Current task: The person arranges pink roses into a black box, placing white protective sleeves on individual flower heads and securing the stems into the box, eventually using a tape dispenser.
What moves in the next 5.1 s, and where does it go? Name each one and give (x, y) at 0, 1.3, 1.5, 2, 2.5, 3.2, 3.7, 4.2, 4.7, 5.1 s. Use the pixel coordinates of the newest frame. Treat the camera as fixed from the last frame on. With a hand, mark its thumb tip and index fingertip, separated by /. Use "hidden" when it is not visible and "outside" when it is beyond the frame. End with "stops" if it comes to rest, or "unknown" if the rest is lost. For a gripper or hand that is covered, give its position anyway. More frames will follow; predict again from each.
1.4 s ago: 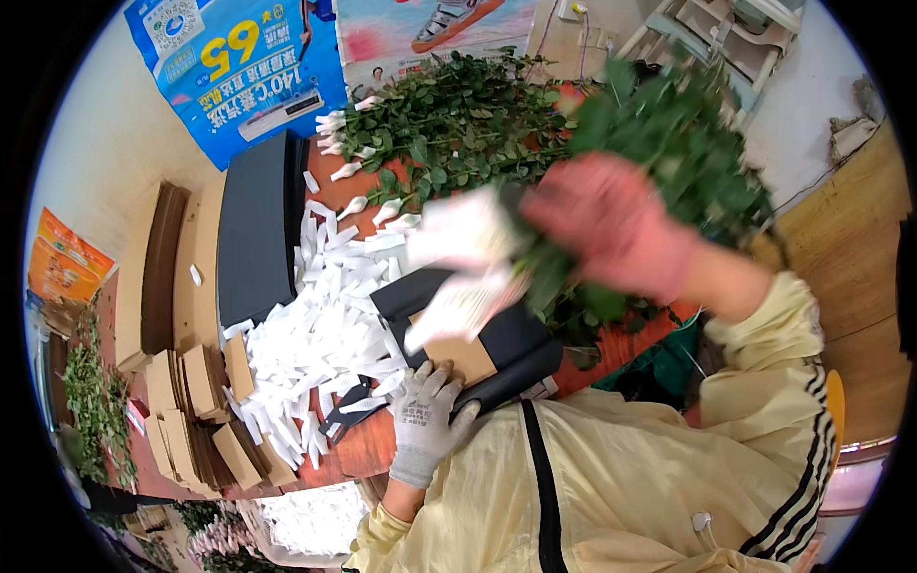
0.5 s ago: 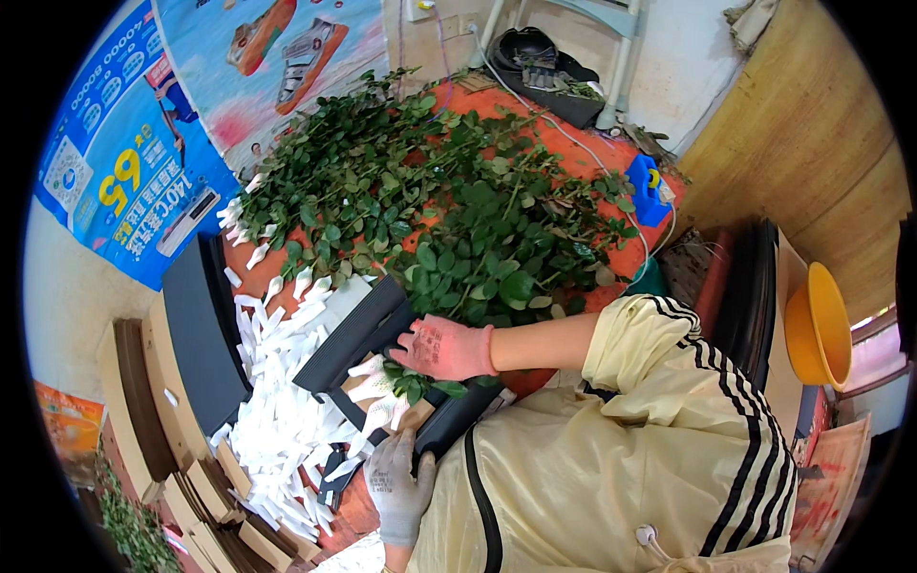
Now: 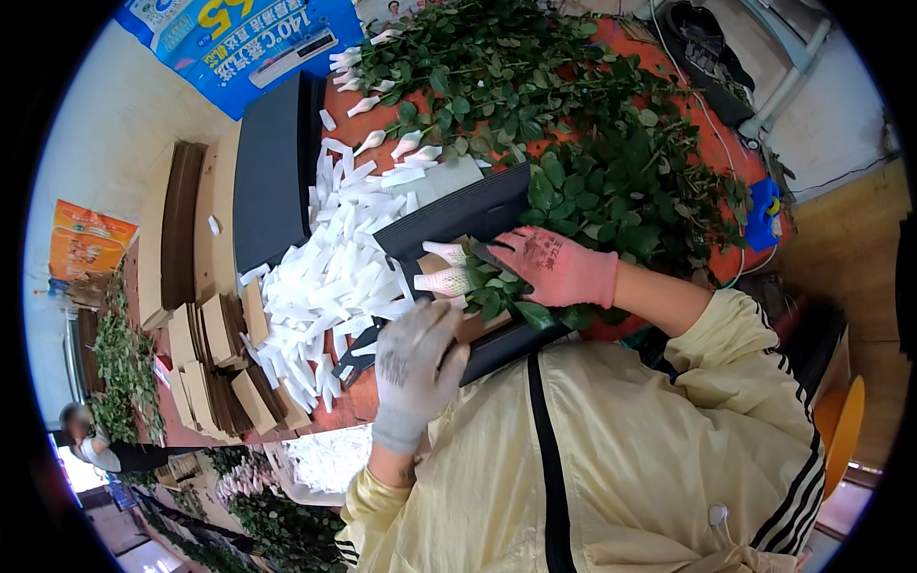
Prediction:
bunch of sleeved roses: (580, 236) (627, 175) (684, 124) (584, 218) (610, 208) hidden (556, 173) (577, 142) (650, 178) (706, 156)
left hand: (462, 352)/(455, 314) (453, 316)/(452, 259) (464, 317)/(449, 274) (472, 330)/(457, 294) (466, 312)/(464, 270) (460, 310)/(455, 280) (469, 319)/(453, 295) (465, 315)/(438, 281) (485, 333)/(479, 292) (480, 317)/(468, 293)
right hand: (518, 295)/(491, 248) (577, 254)/(562, 228) (696, 147)/(692, 112) (573, 272)/(549, 242) (571, 269)/(543, 253) unknown

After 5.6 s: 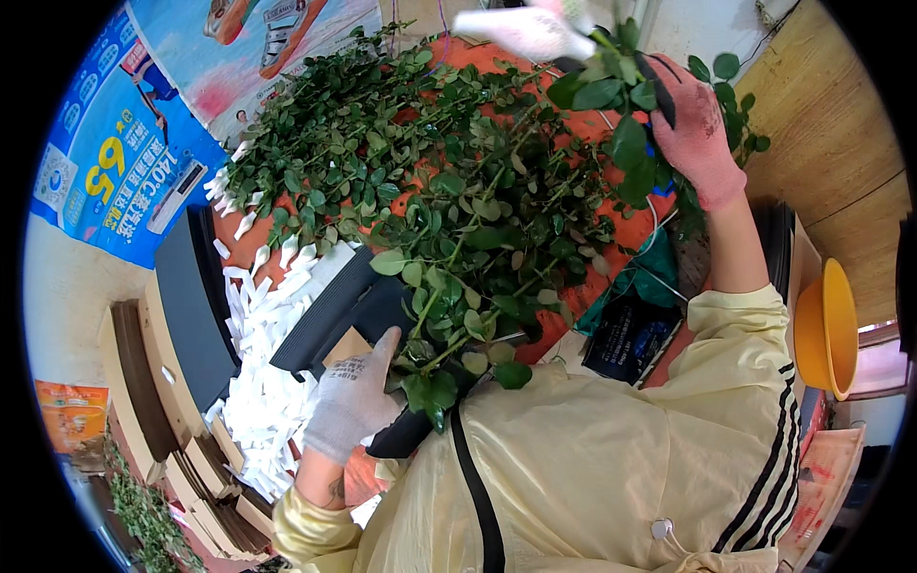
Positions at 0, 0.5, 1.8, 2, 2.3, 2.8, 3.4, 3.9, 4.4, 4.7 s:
bunch of sleeved roses: (642, 122) (716, 91) (288, 128) hidden hidden hidden hidden hidden hidden hidden
long-stemmed pink rose: (473, 327) (524, 90) (331, 291) (348, 310) (399, 289) (447, 269) (458, 297) (459, 304) (448, 291) (378, 392)
white mesh sleeve: hidden hidden (235, 384) (240, 372) (230, 342) (341, 376) (390, 408) (335, 438) hidden hidden
left hand: (407, 390)/(386, 334) outside (257, 358)/(256, 340) (288, 356)/(282, 331) (312, 357)/(268, 315) (293, 425)/(273, 402) (382, 426)/(374, 416) (328, 458)/(321, 448) (414, 423)/(401, 403) (425, 430)/(412, 412)
right hand: (654, 101)/(640, 54) (730, 78)/(732, 46) (237, 113)/(203, 99) (283, 356)/(264, 321) (303, 302)/(254, 290) (399, 306)/(357, 307) (427, 385)/(412, 378) (417, 380)/(408, 380) (411, 375)/(387, 368) (289, 183)/(292, 177)

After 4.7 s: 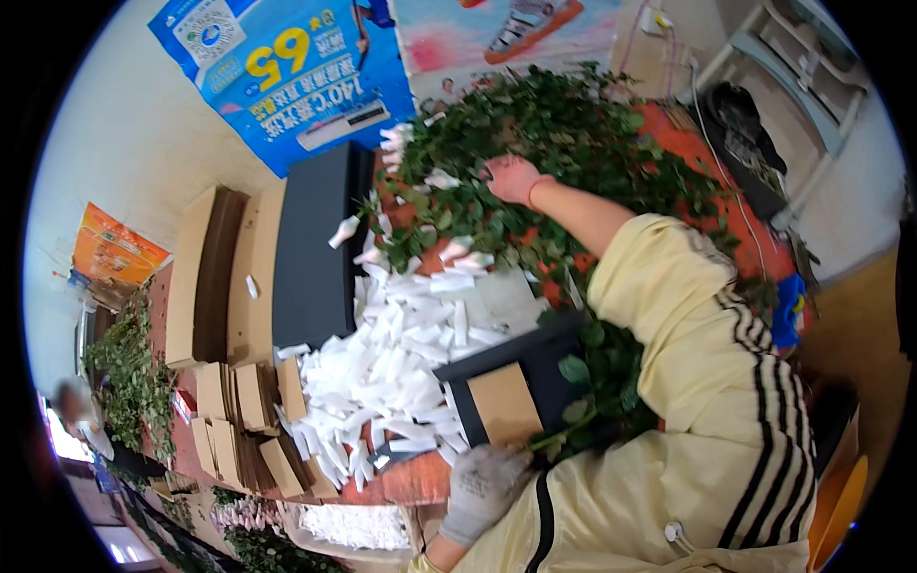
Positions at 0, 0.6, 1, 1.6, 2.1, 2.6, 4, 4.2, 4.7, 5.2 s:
long-stemmed pink rose: (537, 179) (594, 124) (610, 211) (615, 383) (616, 389) (608, 384) (568, 416) stops
long-stemmed pink rose: hidden hidden hidden hidden hidden hidden (764, 87) (637, 331) (621, 354) (606, 361)
white mesh sleeve: (441, 179) (537, 3) (536, 128) (503, 431) (462, 432) hidden hidden hidden hidden hidden
white mesh sleeve: hidden hidden hidden hidden hidden hidden (748, 31) (511, 399) (498, 407) (494, 411)
left hand: (527, 477)/(525, 458) (518, 474)/(520, 453) (524, 470)/(527, 456) (497, 455)/(491, 433) (433, 443)/(434, 435) (521, 487)/(520, 452) (536, 472)/(522, 436) (532, 470)/(522, 436) (531, 473)/(519, 437) (476, 424)/(475, 411)
right hand: (486, 183)/(488, 177) (578, 66)/(570, 54) unknown

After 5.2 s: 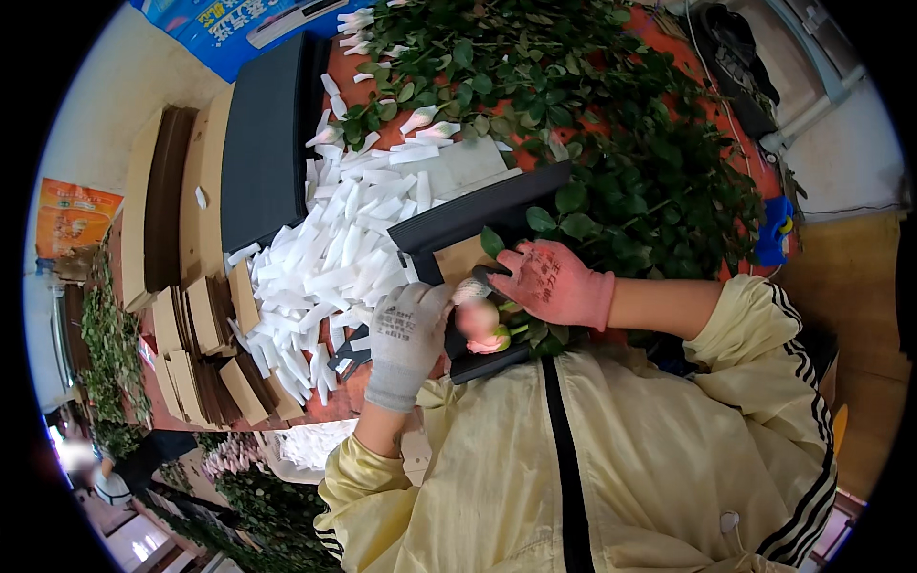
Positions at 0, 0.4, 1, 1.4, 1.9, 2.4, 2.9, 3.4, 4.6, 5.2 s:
long-stemmed pink rose: (595, 236) (583, 243) (584, 241) (592, 229) (565, 262) stops
rose with white sleeve: hidden hidden hidden (412, 99) (418, 115) (405, 10) outside hidden hidden hidden
long-stemmed pink rose: hidden hidden hidden hidden hidden (514, 101) (514, 101) (515, 94) (565, 59) (761, 99)
white mesh sleeve: hidden hidden hidden hidden hidden (419, 119) (419, 119) (419, 119) (427, 54) (660, 52)
left hand: (447, 308)/(445, 292) (427, 314)/(424, 304) (503, 367)/(495, 320) (511, 361)/(485, 307) (517, 363)/(494, 306) (514, 363)/(495, 308) (515, 351)/(490, 297) (505, 354)/(484, 301) (505, 347)/(477, 300) (510, 341)/(491, 295)
right hand: (516, 287)/(492, 275) (505, 291)/(483, 278) (507, 290)/(484, 274) (512, 291)/(498, 285) (358, 120)/(347, 118) outside outside (459, 114)/(456, 109) (476, 47)/(472, 41) (747, 95)/(738, 48)

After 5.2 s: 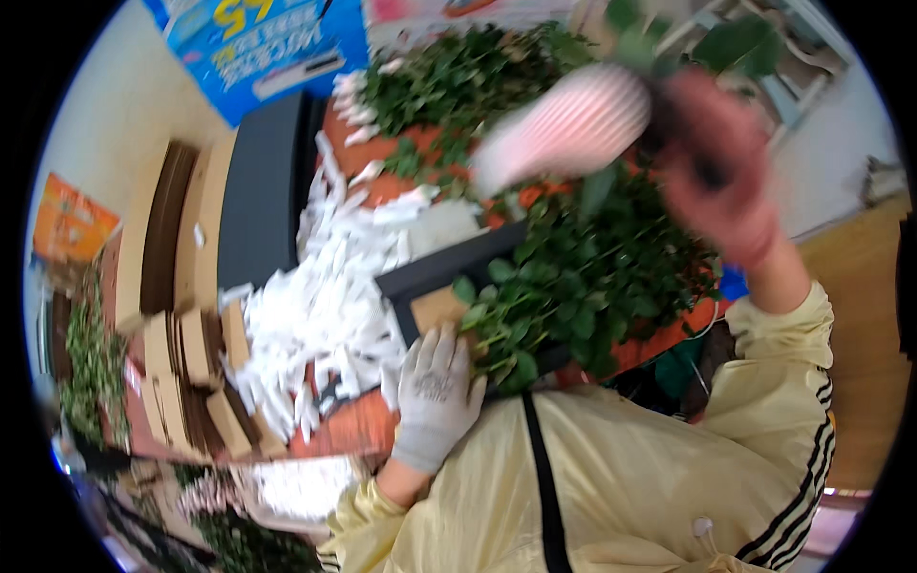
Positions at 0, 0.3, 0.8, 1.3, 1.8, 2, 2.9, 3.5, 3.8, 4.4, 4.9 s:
long-stemmed pink rose: (688, 143) (557, 252) (556, 260) (548, 274) (540, 283) (541, 280) (532, 271) stops
rose with white sleeve: hidden hidden hidden hidden hidden hidden (499, 183) (701, 17) (735, 33) hidden hidden
white mesh sleeve: (566, 129) (436, 312) (437, 312) (425, 315) (363, 327) hidden hidden hidden hidden hidden hidden
left hand: (479, 380)/(461, 339) (485, 380)/(464, 340) (419, 332)/(412, 312) (400, 325)/(397, 318) (347, 334)/(342, 322) (362, 360)/(351, 334) (470, 371)/(447, 310) (478, 372)/(443, 319) (474, 370)/(443, 319) (481, 376)/(452, 328) (477, 380)/(458, 333)
right hand: (668, 144)/(658, 104) (492, 309)/(466, 294) (496, 309)/(466, 295) (478, 311)/(451, 295) (468, 312)/(443, 297) (472, 312)/(447, 301) (458, 196)/(452, 188) outside (744, 27)/(745, 18) (453, 127)/(441, 120) (422, 107)/(421, 105)

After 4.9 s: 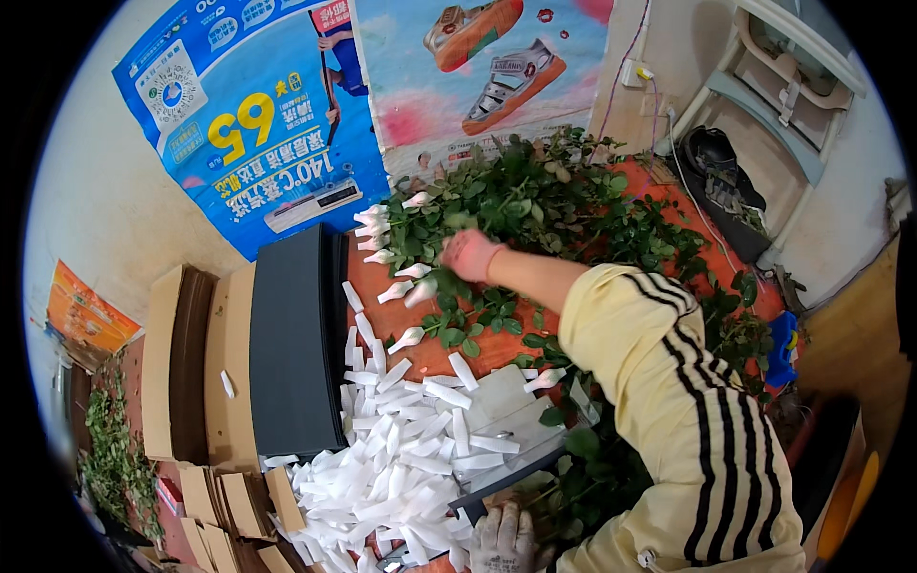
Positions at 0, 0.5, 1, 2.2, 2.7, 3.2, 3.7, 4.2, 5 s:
rose with white sleeve: (509, 251) (623, 57) hidden hidden hidden hidden hidden hidden hidden
rose with white sleeve: hidden hidden (521, 247) (571, 276) hidden hidden hidden hidden hidden
long-stemmed pink rose: hidden hidden hidden hidden (478, 234) (486, 227) (625, 46) (606, 395) (681, 418)
left hand: (546, 543)/(526, 510) (548, 543)/(523, 508) (552, 544)/(526, 510) (550, 543)/(524, 509) (546, 541)/(526, 514) (533, 543)/(520, 513) (544, 544)/(515, 508) outside/(419, 510) (402, 522)/(359, 489)
right hand: (455, 252)/(453, 249) outside (493, 255)/(483, 234) (516, 255)/(508, 237) (457, 254)/(456, 245) (457, 236)/(458, 231) (644, 10)/outside (597, 384)/(560, 371) (620, 456)/(627, 453)

